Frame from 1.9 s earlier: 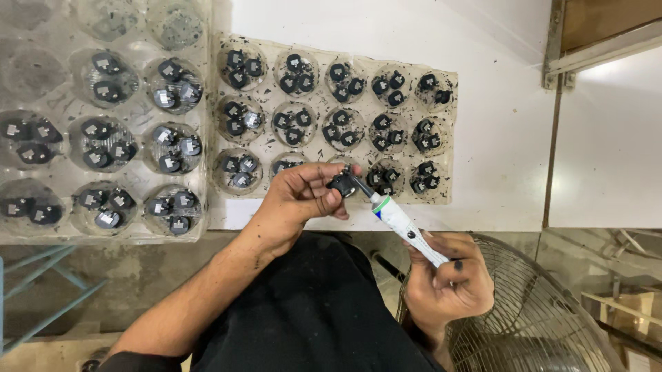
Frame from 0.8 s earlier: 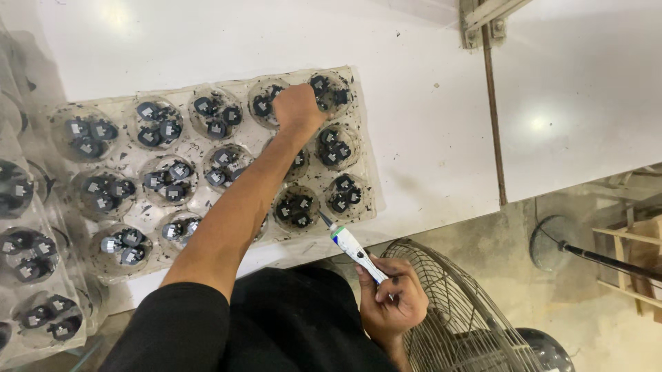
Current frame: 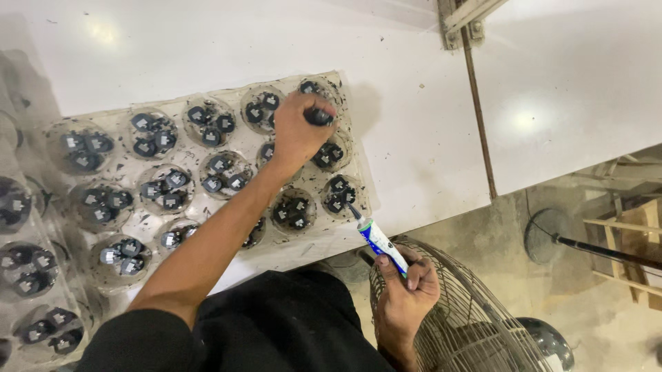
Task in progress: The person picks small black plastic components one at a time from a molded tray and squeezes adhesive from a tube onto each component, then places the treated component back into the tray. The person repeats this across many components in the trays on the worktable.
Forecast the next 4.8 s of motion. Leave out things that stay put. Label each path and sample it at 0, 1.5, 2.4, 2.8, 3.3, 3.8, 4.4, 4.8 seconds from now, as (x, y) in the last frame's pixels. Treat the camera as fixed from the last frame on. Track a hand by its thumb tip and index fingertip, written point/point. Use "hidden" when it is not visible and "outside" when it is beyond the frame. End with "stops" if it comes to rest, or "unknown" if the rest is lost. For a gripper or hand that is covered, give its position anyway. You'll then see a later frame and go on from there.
white and blue adhesive tube: (381, 243) (212, 301) (215, 307) (223, 306) (217, 310) (259, 282) (388, 258) (395, 237)
small black plastic component: (319, 116) (84, 298) (92, 300) (113, 308) (109, 317) (154, 278) (321, 110) (329, 99)
left hand: (335, 127)/(330, 111) (140, 290)/(114, 250) (155, 290)/(135, 250) (156, 293)/(164, 256) (147, 297)/(172, 261) (188, 263)/(195, 229) (332, 120)/(323, 102) (330, 111)/(326, 92)
right hand: (386, 260)/(409, 282) (239, 312)/(259, 358) (235, 317)/(258, 362) (233, 317)/(263, 360) (232, 318)/(262, 370) (273, 297)/(305, 336) (394, 277)/(410, 292) (401, 252)/(418, 273)

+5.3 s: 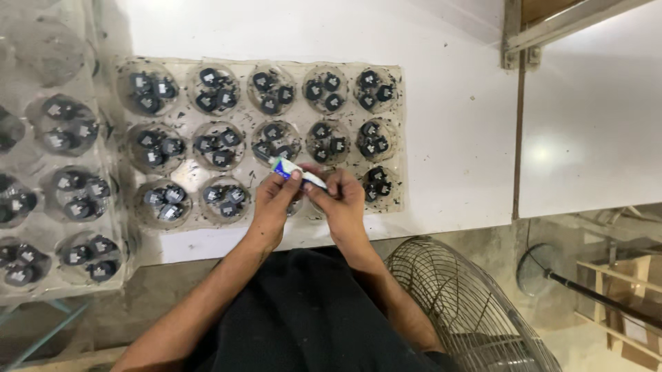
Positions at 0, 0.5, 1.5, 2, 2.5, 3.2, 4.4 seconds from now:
white and blue adhesive tube: (294, 172) (199, 188) (274, 175) (308, 163) (297, 166) (157, 251) (22, 290)
small stained molded tray of components: (269, 144) (283, 139) (305, 138) (378, 154) (396, 154) (331, 133) (331, 133)
large clear molded tray of components: (54, 145) (54, 145) (54, 145) (54, 145) (54, 145) (54, 145) (31, 112)
left hand: (297, 175)/(308, 171) (206, 186)/(202, 170) (283, 178)/(285, 164) (318, 166)/(319, 155) (305, 167)/(306, 156) (166, 240)/(163, 232) outside/(14, 270)
right hand: (310, 187)/(333, 191) (383, 106)/(413, 93) (426, 138)/(432, 130) (487, 164)/(492, 158) (493, 164)/(505, 157) (138, 129)/(143, 130) (124, 119)/(133, 119)

